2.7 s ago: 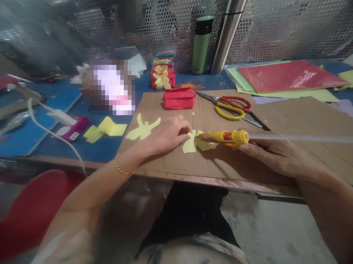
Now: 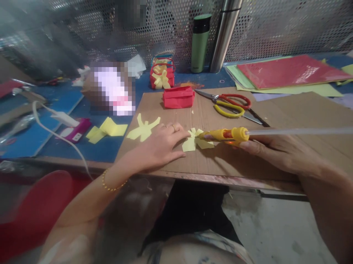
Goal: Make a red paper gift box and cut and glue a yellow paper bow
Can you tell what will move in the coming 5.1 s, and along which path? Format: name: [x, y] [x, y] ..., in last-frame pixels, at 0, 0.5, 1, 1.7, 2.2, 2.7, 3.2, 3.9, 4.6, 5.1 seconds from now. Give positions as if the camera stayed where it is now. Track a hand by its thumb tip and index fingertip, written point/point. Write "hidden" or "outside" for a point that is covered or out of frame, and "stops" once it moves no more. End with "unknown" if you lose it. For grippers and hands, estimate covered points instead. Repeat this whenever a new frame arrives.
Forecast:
left hand: [186, 153]/[189, 141] [184, 141]/[184, 139] [182, 139]/[193, 137] [192, 134]/[195, 135] [190, 135]/[191, 138] stops
right hand: [235, 141]/[224, 141] [235, 141]/[226, 145] [235, 140]/[229, 148] [237, 141]/[225, 147] [237, 141]/[225, 147] [242, 140]/[233, 149] [240, 139]/[231, 147] [238, 138]/[235, 150] [235, 140]/[225, 147] [235, 140]/[226, 148]

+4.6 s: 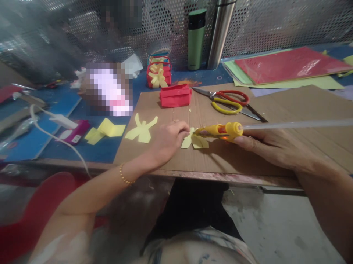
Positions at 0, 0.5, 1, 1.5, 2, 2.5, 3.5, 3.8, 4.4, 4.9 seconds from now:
yellow hot glue gun: [222, 131] [222, 131] [222, 131] [223, 131] [222, 131] [222, 131] [224, 129] [224, 130] [226, 125] [228, 120]
left hand: [186, 132]/[188, 137] [187, 132]/[189, 137] [188, 132]/[189, 138] [187, 132]/[189, 138] [182, 127]/[188, 131] [181, 132]/[189, 135] [186, 137]/[188, 137] [187, 136]/[189, 138] [187, 137]/[189, 138] [178, 134]/[183, 134]
right hand: [230, 137]/[222, 144] [230, 137]/[223, 145] [232, 138]/[224, 146] [233, 137]/[227, 146] [230, 137]/[223, 146] [230, 137]/[229, 148] [232, 137]/[236, 149] [231, 137]/[232, 148] unknown

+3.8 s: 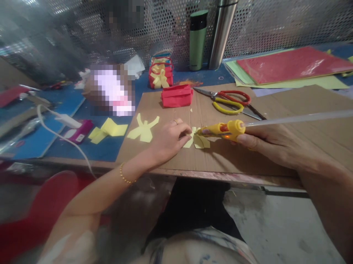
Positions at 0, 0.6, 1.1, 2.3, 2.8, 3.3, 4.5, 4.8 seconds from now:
yellow hot glue gun: [224, 130] [227, 124] [228, 119] [215, 122] [216, 122] [217, 122] [223, 118] [218, 123]
folded yellow paper bow: [195, 139] [196, 138] [189, 136] [192, 134] [190, 136] stops
left hand: [188, 136]/[190, 137] [188, 136]/[190, 137] [179, 134]/[184, 133] [197, 141]/[197, 141] [181, 136]/[185, 139] [184, 127]/[185, 134] [183, 129]/[185, 134] [182, 127]/[183, 130]

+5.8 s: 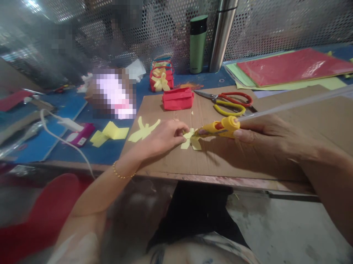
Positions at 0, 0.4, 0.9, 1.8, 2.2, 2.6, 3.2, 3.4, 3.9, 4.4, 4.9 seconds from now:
left hand: [184, 139]/[187, 137] [185, 139]/[187, 138] [185, 139]/[188, 138] [185, 128]/[187, 131] [187, 131]/[188, 133] [187, 131]/[189, 135] [186, 131]/[190, 136] [185, 131]/[190, 137] [184, 131]/[190, 137] [192, 139]/[193, 134] [190, 138]/[193, 134]
right hand: [230, 131]/[232, 142] [228, 132]/[228, 143] [225, 131]/[229, 140] [225, 133]/[226, 143] [225, 133]/[223, 141] [224, 132]/[223, 141] [225, 132]/[221, 138] [227, 131]/[230, 141] stops

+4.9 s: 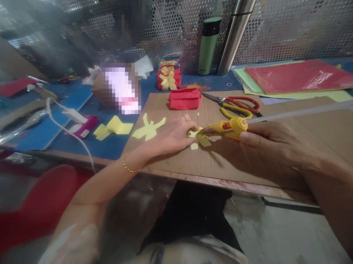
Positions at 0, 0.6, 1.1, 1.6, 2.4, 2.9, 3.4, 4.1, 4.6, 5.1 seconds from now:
yellow hot glue gun: [228, 128] [228, 128] [228, 129] [227, 131] [227, 131] [229, 130] [249, 119] [338, 113] [344, 115] [347, 124]
small brown cardboard sheet: [316, 127] [316, 127] [316, 127] [316, 127] [316, 127] [316, 127] [316, 127] [316, 127] [316, 127] outside
left hand: [194, 138]/[197, 135] [194, 138]/[196, 135] [194, 138]/[197, 135] [194, 138]/[197, 136] [194, 138]/[196, 136] [194, 138]/[196, 136] [183, 123]/[189, 125] [174, 107]/[180, 110] [180, 113]/[184, 116] [184, 116]/[188, 119]
right hand: [234, 133]/[234, 144] [235, 134]/[232, 143] [234, 136]/[230, 145] [234, 136]/[227, 142] [235, 137]/[234, 147] [235, 137]/[239, 148] [256, 127]/[248, 136] [311, 127]/[306, 131] [337, 123]/[316, 105] [301, 146]/[317, 119]

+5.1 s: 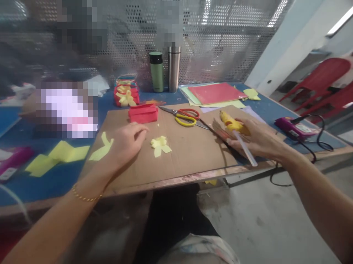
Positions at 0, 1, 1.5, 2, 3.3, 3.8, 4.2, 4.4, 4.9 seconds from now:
yellow hot glue gun: [232, 123] [223, 121] [233, 123] [233, 123] [233, 118] [197, 131] [186, 136] [182, 138] [181, 140]
small brown cardboard sheet: [240, 133] [250, 122] [222, 124] stops
left hand: [145, 132]/[149, 134] [145, 132]/[151, 134] [147, 135]/[152, 137] [157, 144]/[154, 139] [148, 140]/[152, 141] [152, 141]/[157, 142] [153, 144]/[157, 144] [154, 145]/[158, 144] [156, 149]/[158, 146]
right hand: [226, 139]/[230, 121] [220, 128]/[226, 117] unknown

